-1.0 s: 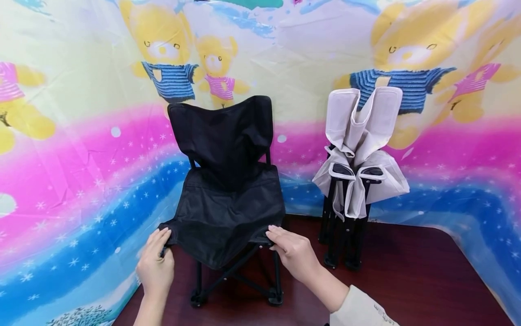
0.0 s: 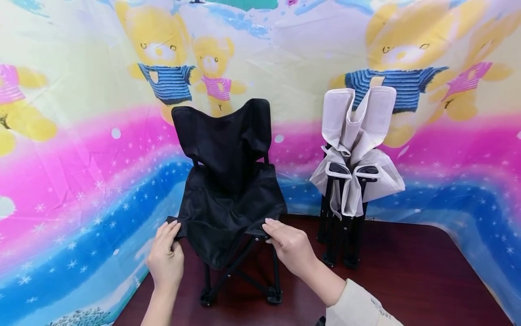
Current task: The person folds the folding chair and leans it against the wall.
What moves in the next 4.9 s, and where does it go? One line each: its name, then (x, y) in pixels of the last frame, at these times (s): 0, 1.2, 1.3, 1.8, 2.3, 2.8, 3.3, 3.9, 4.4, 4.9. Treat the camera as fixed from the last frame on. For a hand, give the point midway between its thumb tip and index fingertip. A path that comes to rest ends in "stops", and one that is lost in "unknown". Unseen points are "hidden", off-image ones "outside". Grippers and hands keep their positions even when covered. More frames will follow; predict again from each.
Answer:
black folding chair: (231, 197) (235, 196) (235, 197) (237, 196) (238, 196) (240, 196) (242, 195) stops
left hand: (176, 230) (187, 222) (188, 221) (194, 218) (200, 216) (206, 213) (211, 212) (216, 211) (223, 208) (229, 208)
right hand: (267, 233) (263, 226) (262, 225) (261, 222) (259, 219) (258, 218) stops

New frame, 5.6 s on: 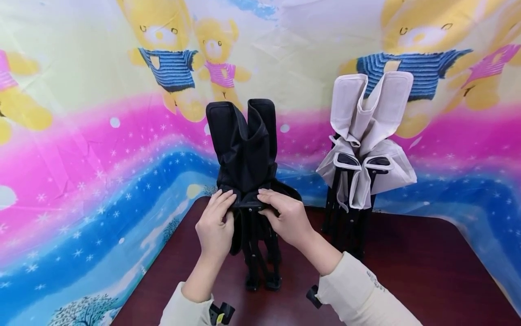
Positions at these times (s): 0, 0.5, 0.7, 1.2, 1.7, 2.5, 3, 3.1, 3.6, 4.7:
left hand: (234, 200) (233, 202) (231, 203) (213, 207) (217, 229) (238, 250) (247, 259) (248, 260) (249, 262) (251, 253)
right hand: (260, 204) (261, 205) (263, 206) (273, 207) (284, 229) (285, 252) (281, 254) (281, 255) (280, 254) (280, 250)

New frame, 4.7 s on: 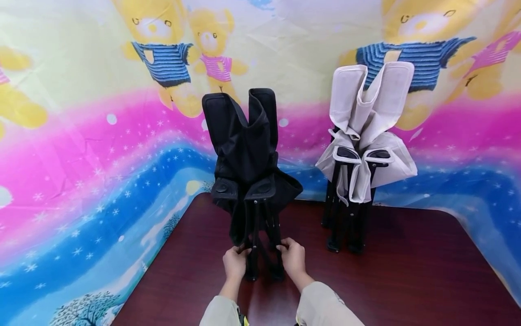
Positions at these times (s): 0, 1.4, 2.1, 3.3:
black folding chair: (249, 178) (255, 166) (257, 161) hidden
left hand: (251, 248) (257, 231) (256, 224) unknown
right hand: (281, 245) (283, 228) (285, 223) unknown

